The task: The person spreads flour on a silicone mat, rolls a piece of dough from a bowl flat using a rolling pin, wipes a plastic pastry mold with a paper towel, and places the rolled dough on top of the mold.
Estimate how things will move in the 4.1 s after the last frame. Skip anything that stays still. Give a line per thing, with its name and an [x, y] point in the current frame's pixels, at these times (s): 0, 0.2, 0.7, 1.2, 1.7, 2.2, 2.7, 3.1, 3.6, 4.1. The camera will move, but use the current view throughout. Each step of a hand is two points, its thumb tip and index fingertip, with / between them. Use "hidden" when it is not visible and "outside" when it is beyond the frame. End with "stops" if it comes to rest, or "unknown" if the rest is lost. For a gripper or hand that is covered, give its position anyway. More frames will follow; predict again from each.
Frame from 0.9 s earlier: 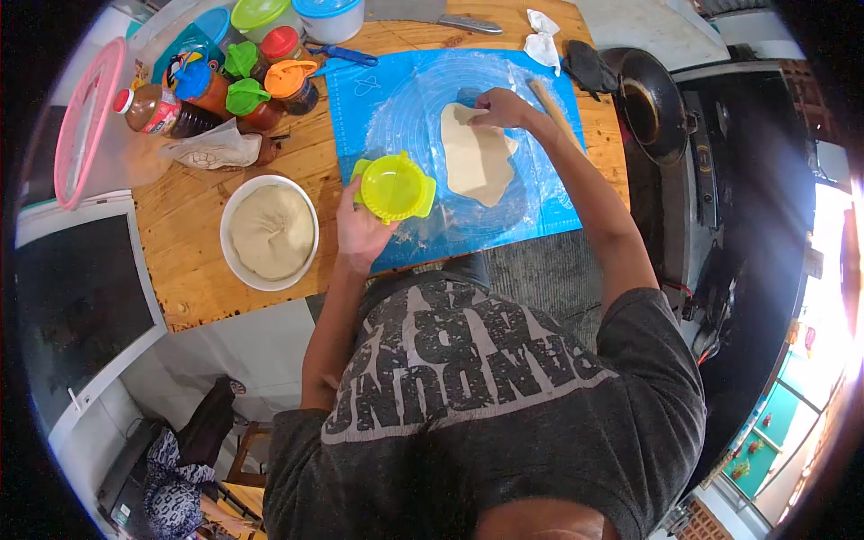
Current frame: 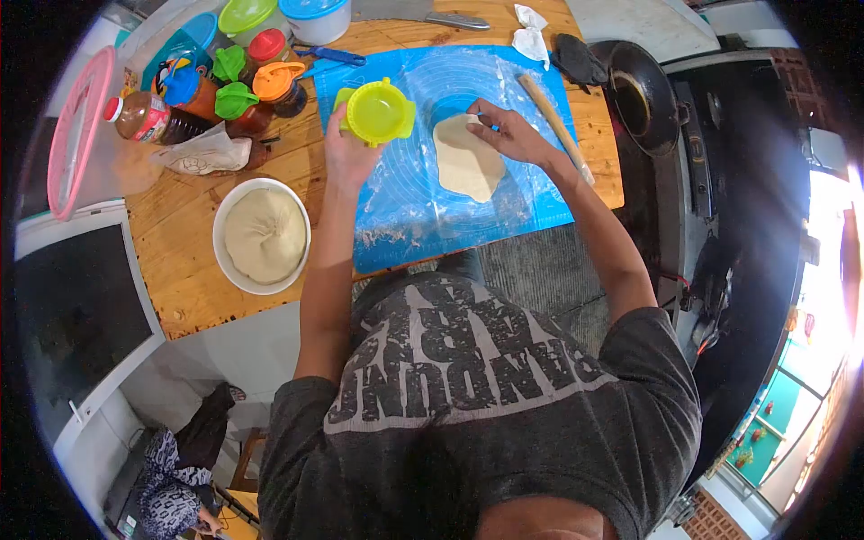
lime green plastic pastry mold: [377, 112] [385, 102] [465, 114] [511, 176] [488, 183] [460, 171] [474, 181] [478, 187] [487, 191] [493, 218]
flat rolled dough sheet: [467, 158] [471, 165] [525, 217] [526, 179] [492, 183] [460, 174] [474, 183] [483, 186] [488, 193] [494, 219]
left hand: [340, 104]/[363, 89] [348, 94]/[375, 81] [422, 96]/[460, 89] [464, 135]/[520, 147] [423, 140]/[490, 151] [397, 144]/[459, 145] [419, 150]/[474, 152] [438, 164]/[474, 161] [430, 153]/[489, 163] [440, 149]/[505, 186]
right hand: [470, 128]/[471, 122] [486, 148]/[485, 139] [566, 200]/[561, 184] [592, 140]/[589, 135] [543, 159]/[544, 148] [515, 166]/[506, 157] [533, 158]/[490, 168] [534, 157]/[509, 165] [534, 159]/[539, 160] [516, 187]/[506, 174]

